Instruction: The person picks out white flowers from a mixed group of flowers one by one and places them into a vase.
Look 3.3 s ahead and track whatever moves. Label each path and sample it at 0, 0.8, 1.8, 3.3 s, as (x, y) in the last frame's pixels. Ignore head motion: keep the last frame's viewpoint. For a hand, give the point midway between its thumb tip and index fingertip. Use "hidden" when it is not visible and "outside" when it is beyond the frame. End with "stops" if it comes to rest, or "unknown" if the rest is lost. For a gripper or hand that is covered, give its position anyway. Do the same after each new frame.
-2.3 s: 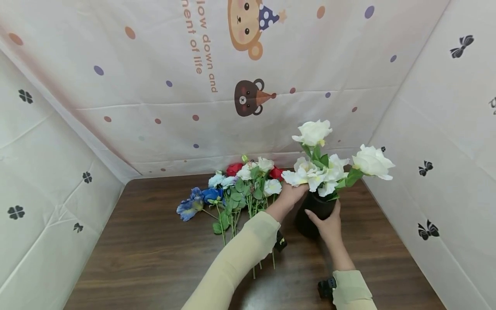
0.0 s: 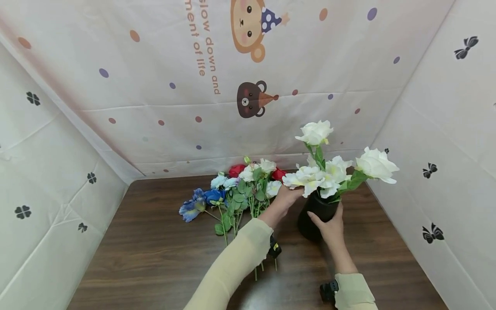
white rose: (267, 166) (267, 166) (266, 166) (262, 155)
left hand: (310, 184) (264, 189) (257, 206) (256, 202)

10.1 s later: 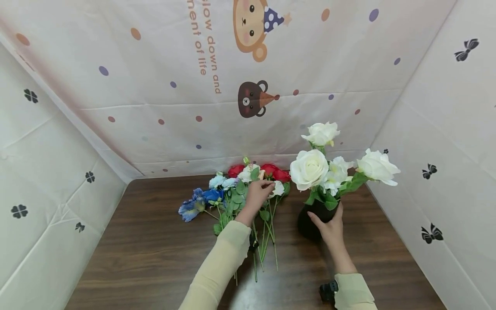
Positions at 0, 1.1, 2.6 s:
left hand: (277, 185) (274, 208) (275, 208)

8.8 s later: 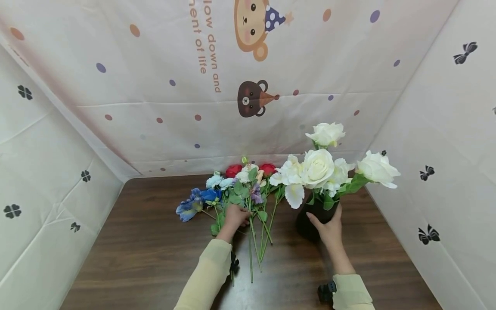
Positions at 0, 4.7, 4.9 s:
white peony stem with two blooms: (247, 173) hidden (356, 184)

